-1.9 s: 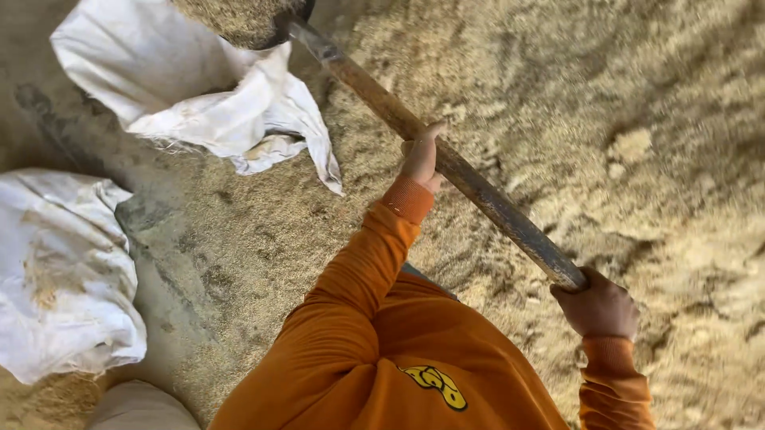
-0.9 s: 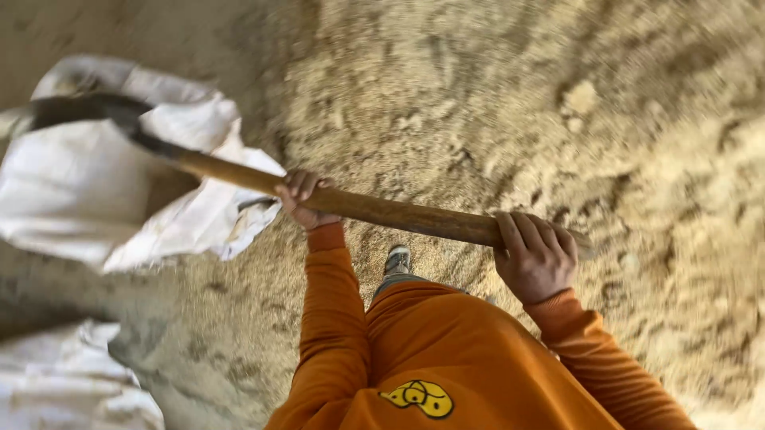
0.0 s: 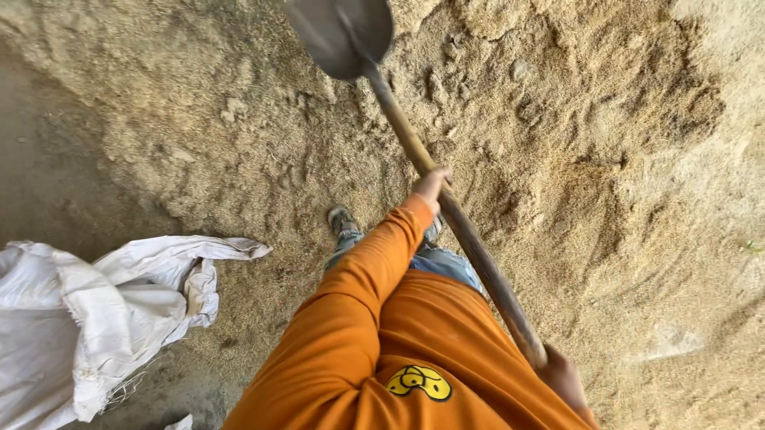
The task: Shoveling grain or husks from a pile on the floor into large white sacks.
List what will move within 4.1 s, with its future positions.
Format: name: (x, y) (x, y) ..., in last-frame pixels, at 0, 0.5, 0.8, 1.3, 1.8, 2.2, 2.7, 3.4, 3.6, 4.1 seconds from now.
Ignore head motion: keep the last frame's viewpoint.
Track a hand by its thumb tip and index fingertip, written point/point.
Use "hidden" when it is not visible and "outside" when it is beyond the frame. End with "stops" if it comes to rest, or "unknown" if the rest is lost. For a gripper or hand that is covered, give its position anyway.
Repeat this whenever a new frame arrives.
wooden-handled metal shovel: (412, 143) (410, 83) (399, 59) (405, 44) (337, 38) (228, 123) (215, 178) (187, 211) (179, 216) (145, 186)
left hand: (447, 164)/(445, 173) (457, 145)/(451, 150) (450, 127)/(441, 137) (439, 71)/(435, 84) (383, 67)/(379, 78) (301, 117)/(302, 118) (264, 141)/(270, 146) (206, 179)/(219, 182) (203, 191)/(213, 191) (217, 168)/(221, 172)
right hand: (528, 354)/(534, 347) (464, 265)/(482, 255) (453, 239)/(474, 225) (452, 215)/(472, 205) (459, 175)/(460, 171) (438, 164)/(437, 165) (424, 152)/(422, 139) (341, 106)/(348, 99) (330, 101)/(343, 96) (414, 125)/(412, 121)

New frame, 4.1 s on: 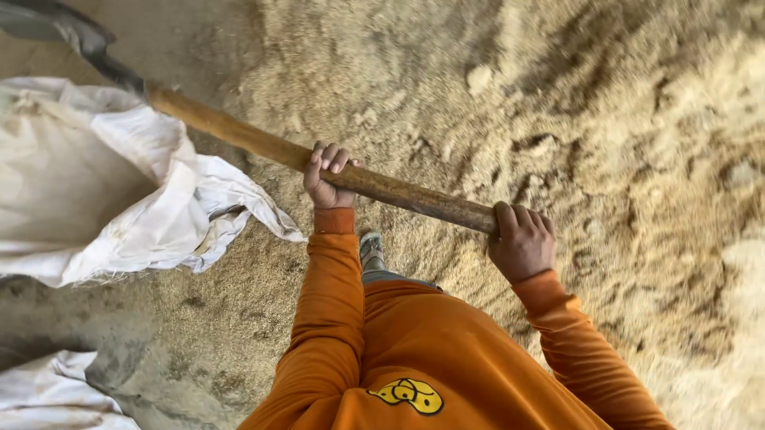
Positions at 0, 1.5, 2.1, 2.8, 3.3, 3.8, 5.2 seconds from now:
wooden-handled metal shovel: (253, 140) (535, 92) (531, 66) (502, 89) (441, 99) (343, 114) (274, 117)
left hand: (317, 158)/(316, 162) (550, 235)/(540, 227) (545, 189)/(535, 186) (516, 141)/(509, 145) (498, 133)/(492, 141) (411, 106)/(400, 124) (300, 104)/(317, 112)
right hand: (499, 214)/(499, 210) (497, 291)/(517, 268) (499, 244)/(515, 238) (537, 220)/(542, 222) (573, 222)/(574, 210) (519, 178)/(520, 162) (437, 159)/(427, 143)

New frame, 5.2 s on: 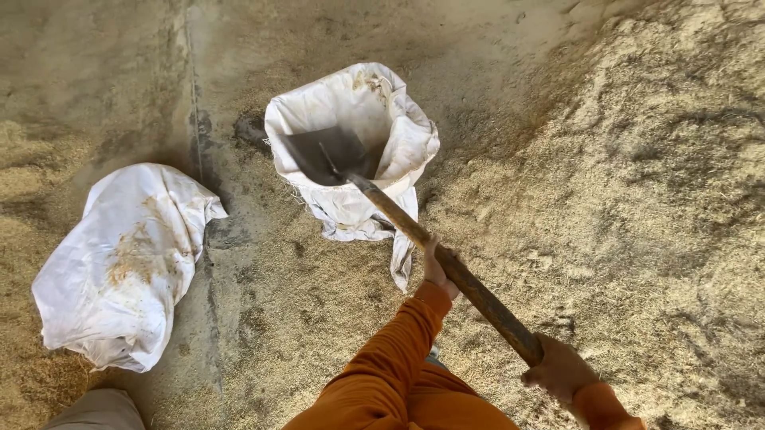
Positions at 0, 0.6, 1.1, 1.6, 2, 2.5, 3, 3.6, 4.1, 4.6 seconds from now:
wooden-handled metal shovel: (411, 229) (403, 244) (466, 349) (547, 383) (551, 330) (565, 283) (579, 229) (559, 285) (529, 329) (472, 342)
left hand: (438, 236)/(446, 250) (431, 252)/(447, 272) (479, 347)/(490, 360) outside (571, 390)/(560, 391) (589, 335)/(579, 332) (584, 261)/(576, 264) (573, 317)/(563, 318) (546, 346)/(534, 349) (504, 344)/(505, 343)
right hand: (520, 379)/(519, 351) (542, 392)/(553, 377) outside outside outside outside (555, 366)/(571, 371) outside outside outside

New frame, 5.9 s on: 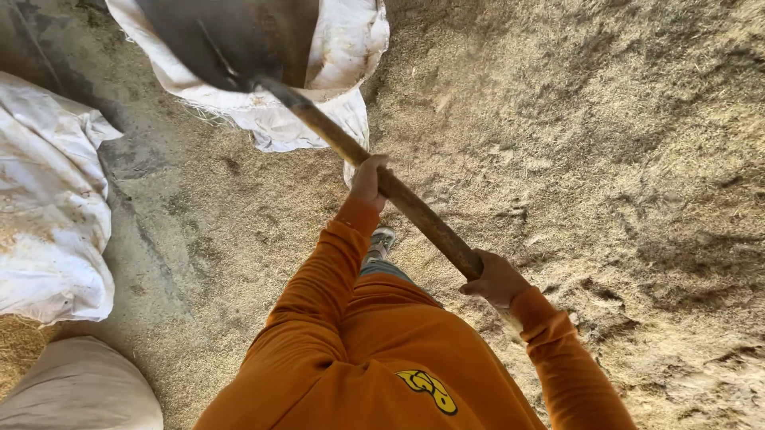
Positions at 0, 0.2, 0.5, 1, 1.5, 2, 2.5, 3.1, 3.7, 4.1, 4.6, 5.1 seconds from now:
wooden-handled metal shovel: (344, 145) (334, 176) (369, 213) (482, 215) (567, 240) (578, 177) (604, 120) (599, 144) (590, 191) (559, 184) (519, 195) (441, 151)
left hand: (389, 157)/(385, 161) (367, 179)/(368, 183) (382, 208)/(382, 212) (514, 248)/(506, 247) (576, 307)/(567, 306) (556, 300)/(551, 299) (585, 244)/(576, 244) (603, 228)/(591, 230) (590, 218)/(578, 224) (570, 220)/(549, 227) (557, 225)/(547, 227) (477, 161)/(476, 164)
right hand: (459, 290)/(460, 265) (464, 295)/(471, 273) (497, 321)/(508, 316) outside outside (479, 341)/(490, 339) (519, 297)/(525, 297) (527, 321)/(529, 318) (567, 295)/(576, 297) (569, 330)/(574, 324) (584, 353)/(597, 339) (529, 284)/(538, 267)

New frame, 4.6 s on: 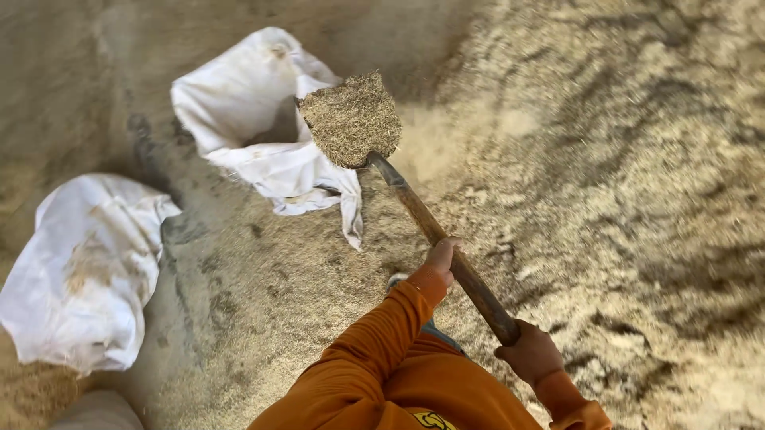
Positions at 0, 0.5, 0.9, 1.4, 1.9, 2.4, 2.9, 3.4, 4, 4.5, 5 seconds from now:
wooden-handled metal shovel: (421, 215) (343, 183) (288, 161) (275, 167) (262, 202) (420, 218) (544, 249) (575, 184) (579, 172) (559, 201) (545, 254)
left hand: (459, 237)/(457, 242) (379, 189)/(382, 193) (318, 163)/(326, 173) (306, 184)/(303, 177) (272, 193)/(274, 205) (441, 241)/(442, 251) (511, 373)/(505, 370) (543, 287)/(538, 284) (540, 276)/(533, 275) (546, 252)/(540, 255) (557, 273)/(546, 277)
right hand: (495, 352)/(508, 338) (428, 289)/(438, 273) (371, 260)/(379, 254) (331, 264)/(338, 263) (422, 330)/(451, 319) outside (436, 409)/(439, 408) (469, 324)/(478, 319) (476, 306)/(478, 313) (469, 366)/(485, 376) (517, 355)/(526, 360)

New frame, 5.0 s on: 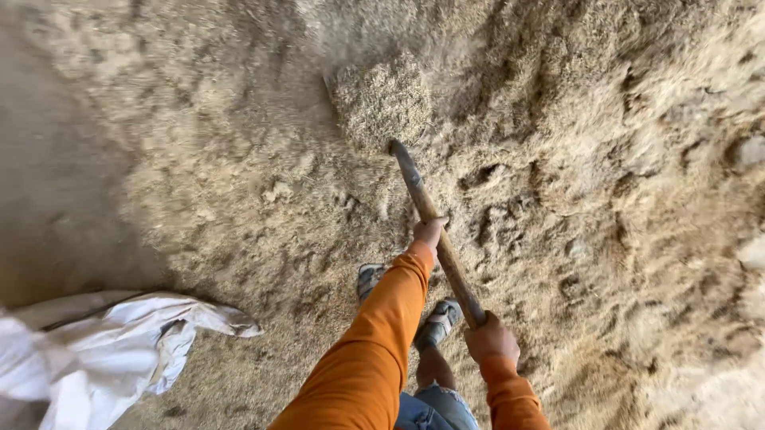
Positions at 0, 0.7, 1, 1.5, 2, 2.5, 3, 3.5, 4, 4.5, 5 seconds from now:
wooden-handled metal shovel: (423, 203) (305, 297) (243, 366) outside outside outside (238, 310) (529, 277) (523, 311) (531, 210) (511, 151)
left hand: (446, 214)/(442, 221) (332, 280)/(337, 282) (273, 328)/(279, 341) (132, 412)/(151, 403) (74, 405)/(92, 398) (59, 427)/(82, 427) (236, 286)/(254, 306) (519, 341)/(505, 337) outside (469, 390)/(467, 363) (470, 319)/(460, 292)
right hand: (469, 329)/(480, 319) (444, 355)/(444, 332) (393, 386)/(390, 358) outside/(261, 425) outside outside outside outside outside outside/(425, 406) (437, 335)/(441, 325)

